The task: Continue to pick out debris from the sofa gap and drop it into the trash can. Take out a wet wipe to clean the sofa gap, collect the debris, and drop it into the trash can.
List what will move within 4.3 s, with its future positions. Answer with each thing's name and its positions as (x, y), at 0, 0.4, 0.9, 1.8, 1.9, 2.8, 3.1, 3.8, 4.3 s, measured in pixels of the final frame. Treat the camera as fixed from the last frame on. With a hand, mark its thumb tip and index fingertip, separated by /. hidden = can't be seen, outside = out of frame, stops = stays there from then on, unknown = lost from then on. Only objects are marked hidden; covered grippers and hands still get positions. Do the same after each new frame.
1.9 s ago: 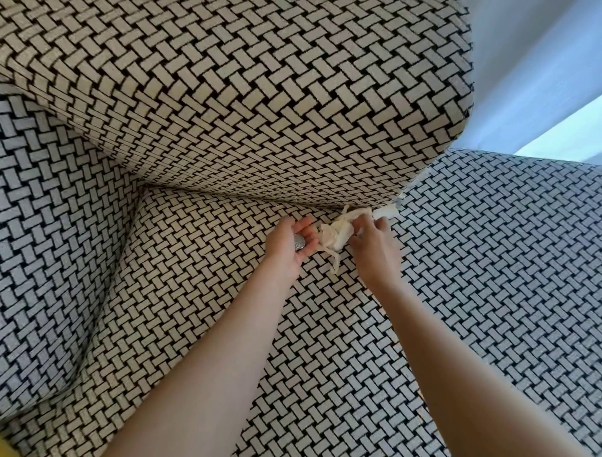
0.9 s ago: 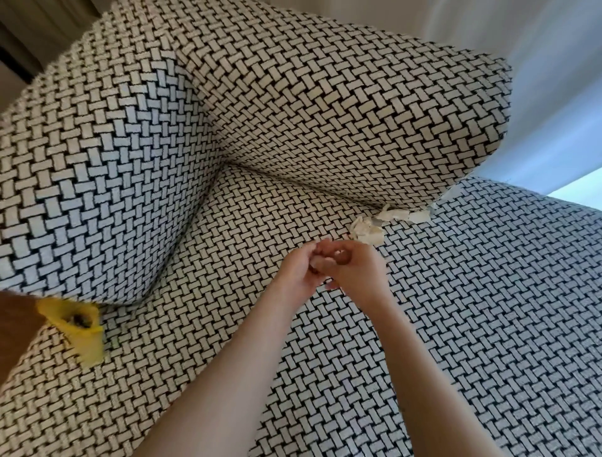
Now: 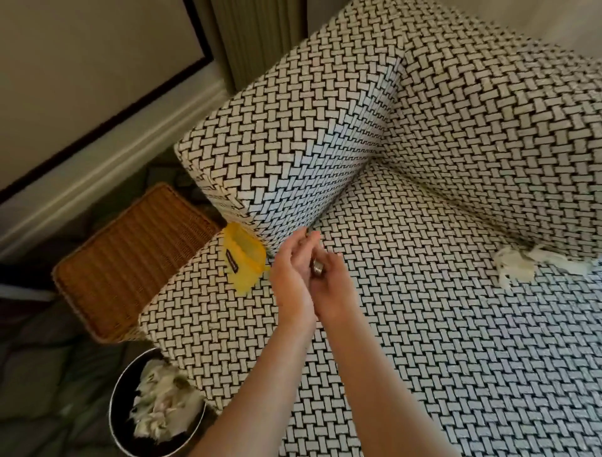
crumpled white tissue scraps: (516, 266) (516, 266) (516, 266) (516, 266) (516, 266) (499, 261) (507, 259) (541, 258) (553, 271)
yellow pouch: (244, 257) (248, 249) (243, 260) (242, 272) stops
silver coin: (318, 268) (273, 258) (248, 254) hidden hidden hidden hidden hidden hidden
silver coin: (318, 269) (276, 260) (249, 256) hidden hidden hidden hidden hidden hidden
left hand: (292, 242)/(310, 229) (246, 235)/(231, 230) (234, 252)/(230, 235) (361, 248)/(379, 236) (384, 241)/(403, 230) (476, 268)/(468, 229) (499, 248)/(491, 221) (536, 262)/(540, 244) (528, 283)/(520, 257)
right hand: (322, 252)/(303, 241) (274, 247)/(260, 237) (250, 246)/(241, 242) (379, 241)/(370, 237) (400, 243)/(392, 239) (498, 270)/(508, 245) (520, 261)/(512, 252) (542, 267)/(544, 246) (551, 272)/(552, 264)

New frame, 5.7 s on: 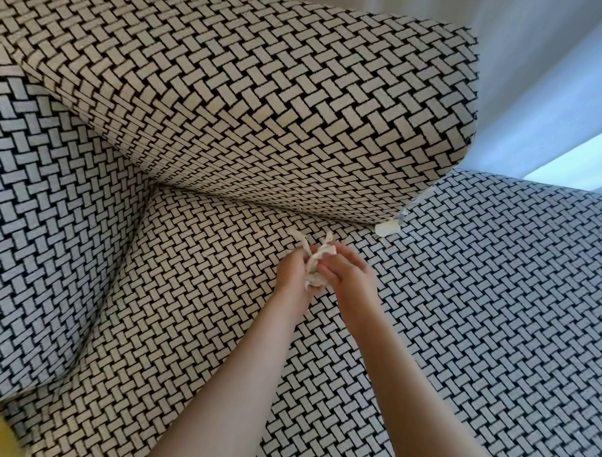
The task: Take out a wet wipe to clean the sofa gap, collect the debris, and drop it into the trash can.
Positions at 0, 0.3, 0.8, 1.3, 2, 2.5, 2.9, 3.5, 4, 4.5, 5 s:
crumpled white tissue scraps: (318, 265) (313, 269) (306, 260) (323, 269) (334, 280) (314, 272) (301, 269) (281, 274) (235, 297) (42, 425) outside
silver coin: hidden hidden (349, 268) (349, 268) (351, 269) (349, 268) (331, 271) (302, 276) (277, 280) (71, 387) outside
silver coin: hidden (330, 244) (330, 244) (330, 244) (330, 244) (330, 244) (330, 244) (330, 240) (276, 277) (70, 384) outside
left hand: (313, 255)/(327, 251) (311, 251)/(324, 255) (305, 246)/(307, 260) (320, 262)/(321, 253) (337, 253)/(337, 263) (305, 251)/(311, 252) (296, 253)/(301, 248) (279, 261)/(283, 256) (225, 281)/(233, 275) (34, 409)/(27, 408) outside
right hand: (321, 256)/(320, 246) (311, 261)/(314, 253) (350, 237)/(342, 239) (348, 256)/(341, 257) (349, 268)/(361, 266) (357, 257)/(353, 247) (340, 263)/(357, 245) (326, 246)/(332, 233) (277, 271)/(275, 282) (66, 380)/(63, 384) outside

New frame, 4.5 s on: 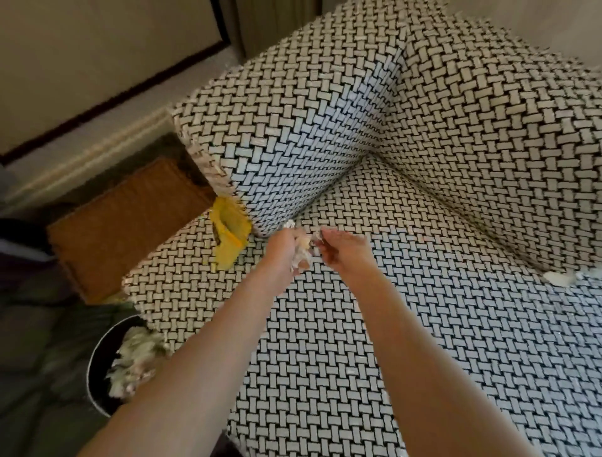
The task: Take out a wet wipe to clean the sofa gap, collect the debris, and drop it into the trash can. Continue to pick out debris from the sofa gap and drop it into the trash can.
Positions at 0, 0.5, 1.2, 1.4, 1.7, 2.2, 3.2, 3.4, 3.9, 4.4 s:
crumpled white tissue scraps: (302, 249) (222, 254) (195, 269) (150, 297) (126, 344) (146, 360) (152, 401) (152, 401) hidden hidden
silver coin: (319, 239) (254, 223) hidden hidden hidden hidden hidden hidden hidden hidden
silver coin: (319, 237) (254, 223) hidden hidden hidden hidden hidden hidden hidden hidden
left hand: (301, 237)/(310, 232) (213, 242)/(218, 238) (180, 256)/(186, 257) (131, 287)/(139, 288) (90, 327)/(102, 327) (99, 348)/(116, 353) (238, 305)/(238, 284) (355, 289)/(368, 279) (551, 291)/(567, 274) (599, 288)/outside
right hand: (320, 233)/(315, 234) (240, 226)/(243, 225) (184, 262)/(168, 257) (122, 289)/(115, 285) (107, 337)/(100, 330) (130, 342)/(139, 344) (271, 290)/(262, 287) (374, 279)/(368, 272) (584, 283)/(579, 278) outside

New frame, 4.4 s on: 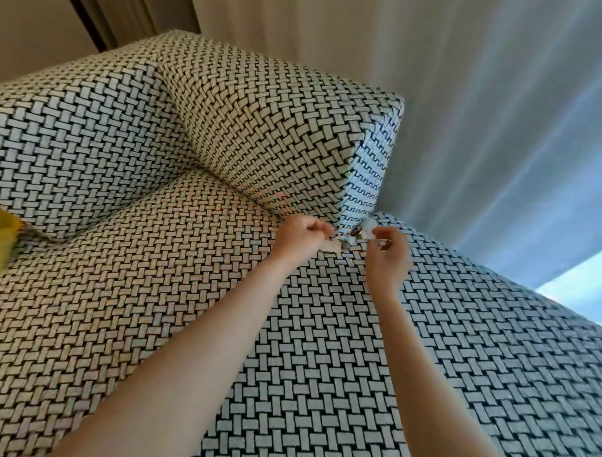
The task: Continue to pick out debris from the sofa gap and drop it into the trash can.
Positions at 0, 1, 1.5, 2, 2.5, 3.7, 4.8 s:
left hand: (322, 235)/(336, 234) (342, 234)/(351, 222) (343, 255)/(350, 243) (363, 244)/(366, 235) (362, 231)/(366, 223) (333, 237)/(324, 232) (343, 245)/(318, 232)
right hand: (373, 238)/(372, 230) (360, 224)/(358, 225) (376, 216)/(371, 210) (383, 223)/(391, 221) (359, 214)/(356, 239) (382, 215)/(374, 215) (339, 241)/(353, 238)

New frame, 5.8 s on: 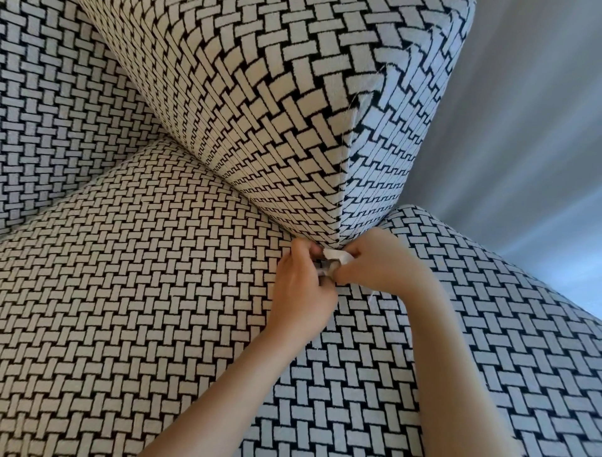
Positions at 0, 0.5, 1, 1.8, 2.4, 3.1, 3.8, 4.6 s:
small white tissue wad: (334, 258) (344, 261) (355, 278) (301, 259) (273, 266) (287, 268) (300, 249) (270, 264)
left hand: (330, 267)/(322, 250) (359, 269)/(331, 249) (382, 294)/(351, 248) (308, 238)/(314, 239) (252, 213)/(277, 234) (291, 241)/(298, 241) (326, 246)/(297, 232) (284, 241)/(278, 234)
right hand: (328, 272)/(339, 281) (349, 283)/(351, 247) (350, 277)/(351, 285) (347, 295)/(343, 275) (361, 271)/(364, 275) (297, 254)/(291, 255) (328, 257)/(358, 262) (360, 244)/(343, 246)

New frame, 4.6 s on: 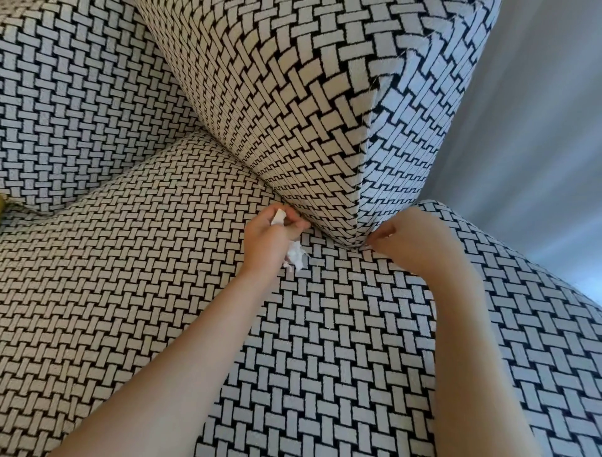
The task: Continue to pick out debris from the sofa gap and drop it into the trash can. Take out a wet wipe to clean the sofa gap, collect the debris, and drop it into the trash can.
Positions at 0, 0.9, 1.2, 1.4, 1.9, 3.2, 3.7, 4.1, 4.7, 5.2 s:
small white tissue wad: (290, 244) (299, 241) (277, 255) (295, 246) (262, 249) (6, 266) outside outside outside outside
left hand: (304, 227)/(299, 219) (321, 224)/(307, 213) (301, 232)/(284, 228) (320, 253)/(306, 248) (290, 233)/(278, 226) (1, 252)/outside outside outside outside outside
right hand: (377, 234)/(361, 236) (359, 249)/(354, 254) (353, 246)/(363, 245) (354, 243)/(366, 245) (329, 228)/(326, 232) outside outside outside outside outside

